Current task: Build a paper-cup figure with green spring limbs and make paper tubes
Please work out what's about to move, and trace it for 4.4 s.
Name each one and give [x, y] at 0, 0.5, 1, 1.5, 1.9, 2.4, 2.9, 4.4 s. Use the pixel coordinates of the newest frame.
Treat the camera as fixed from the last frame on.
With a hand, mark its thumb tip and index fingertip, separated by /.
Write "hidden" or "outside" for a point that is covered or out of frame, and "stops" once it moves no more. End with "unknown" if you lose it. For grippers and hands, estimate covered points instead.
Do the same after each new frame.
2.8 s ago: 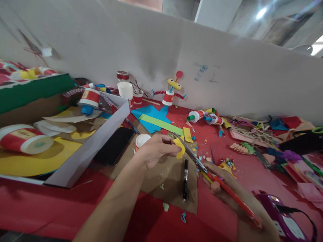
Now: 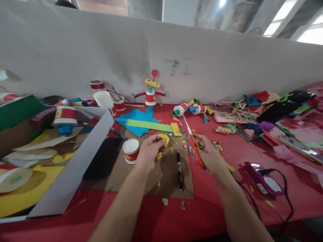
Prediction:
red and yellow scissors: [194, 143] [178, 125] [184, 127] stops
yellow paper crescent: [165, 139] [166, 139] [169, 139] [180, 136] [178, 139] [179, 137] [182, 140] [175, 145]
yellow paper crescent: hidden hidden hidden [175, 140] [172, 150] [174, 151] [172, 164] [172, 164]
left hand: [168, 139]/[164, 141] [169, 140]/[165, 137] [171, 144]/[168, 136] [175, 140]/[174, 141] [175, 144]/[175, 140] [176, 143]/[174, 138] [175, 147]/[175, 138] unknown
right hand: [191, 145]/[192, 136] [180, 129]/[177, 123] [172, 135]/[170, 139] [178, 140]/[181, 139] [181, 136]/[180, 137] [176, 141]/[177, 140] [175, 142]/[175, 143] [172, 150]/[168, 150]

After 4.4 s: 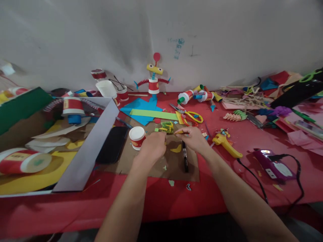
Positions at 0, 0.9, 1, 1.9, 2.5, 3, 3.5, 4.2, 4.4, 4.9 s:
yellow paper crescent: [180, 132] [178, 135] [178, 134] [178, 133] [177, 134] [177, 133] [179, 132] [184, 125] [182, 128] [181, 127]
short red and white paper cup: [137, 137] [137, 137] [137, 137] [137, 137] [137, 137] [137, 137] [137, 137] [149, 138] [162, 141] [160, 142]
yellow paper scrap: hidden [174, 156] [175, 161] [175, 175] [175, 185] [166, 210] stops
right hand: [177, 136]/[173, 136] [176, 139]/[176, 143] [176, 138]/[177, 143] [175, 137]/[176, 141] [175, 137]/[176, 141] [176, 136]/[176, 140] [177, 134]/[174, 134] [182, 128]/[179, 129] [179, 131]/[180, 130] [182, 130]/[180, 123]

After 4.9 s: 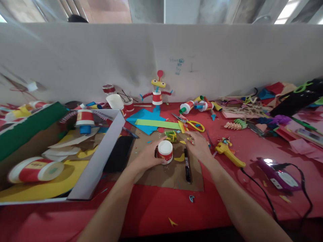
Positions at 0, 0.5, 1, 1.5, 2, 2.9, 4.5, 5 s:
yellow paper crescent: [185, 136] [182, 134] [180, 131] [178, 128] [173, 126] hidden [182, 144] [182, 144]
green and yellow paper spring: [172, 138] [172, 138] [172, 138] [172, 138] [172, 138] [173, 139] [188, 129] [188, 127]
left hand: [167, 162]/[167, 136] [155, 140]/[160, 141] [152, 147]/[163, 141] [153, 142]/[161, 140] [148, 141]/[156, 138] [152, 137]/[154, 134] unknown
right hand: [186, 140]/[184, 133] [178, 135]/[175, 135] [175, 137]/[174, 137] [180, 131]/[180, 132] [171, 131]/[170, 128] [179, 142]/[176, 139] [191, 133]/[191, 129] [193, 131]/[192, 126]

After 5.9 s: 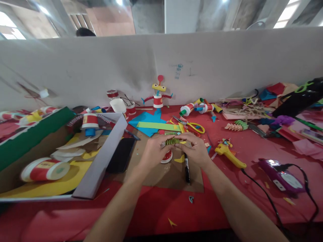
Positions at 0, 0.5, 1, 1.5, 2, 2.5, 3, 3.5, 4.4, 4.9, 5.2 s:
yellow paper crescent: [181, 145] [181, 145] [181, 145] [181, 145] [181, 145] [180, 145] [200, 124] [169, 145] [139, 128] [168, 156] [183, 177]
green and yellow paper spring: [172, 141] [160, 138] [152, 133] [146, 133] [135, 126] [131, 126] [103, 128] [158, 142] [130, 133] [155, 156] [169, 179]
left hand: [170, 145]/[176, 135] [163, 141]/[163, 136] [152, 133]/[152, 133] [143, 130]/[150, 131] [133, 125]/[133, 124] [130, 125]/[129, 124] [101, 127]/[101, 126] [164, 150]/[162, 145] [141, 130]/[136, 133] [167, 153]/[162, 156] [180, 176]/[177, 177]
right hand: [175, 143]/[173, 138] [176, 143]/[176, 141] [182, 139]/[179, 135] [182, 141]/[177, 138] [190, 141]/[186, 141] [183, 143]/[184, 144] [204, 124]/[205, 124] [177, 145]/[175, 143] unknown

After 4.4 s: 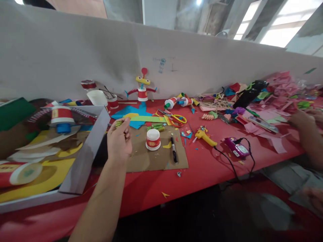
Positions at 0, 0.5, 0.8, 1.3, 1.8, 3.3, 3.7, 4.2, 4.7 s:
yellow paper crescent: [132, 115] [161, 134] [173, 152] [178, 160] [177, 160] [166, 159] [163, 161] [162, 163] [183, 153]
green and yellow paper spring: [120, 122] [147, 140] [160, 159] [162, 159] [163, 159] [160, 162] [161, 164] [162, 165] [157, 162]
left hand: [132, 119]/[127, 122] [159, 136]/[154, 139] [170, 154]/[167, 156] [162, 155]/[162, 151] [170, 162]/[164, 156] [163, 162]/[158, 150] [162, 164]/[162, 159] [163, 166]/[163, 160] [159, 164]/[159, 159]

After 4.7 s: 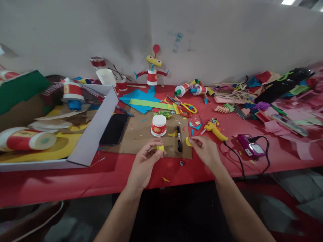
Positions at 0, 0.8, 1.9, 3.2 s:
yellow hot glue gun: [215, 130] [221, 125] [194, 153] [212, 129]
right hand: [194, 139]/[192, 139] [214, 133]/[215, 132] [192, 163]/[192, 169] [191, 143]/[190, 141]

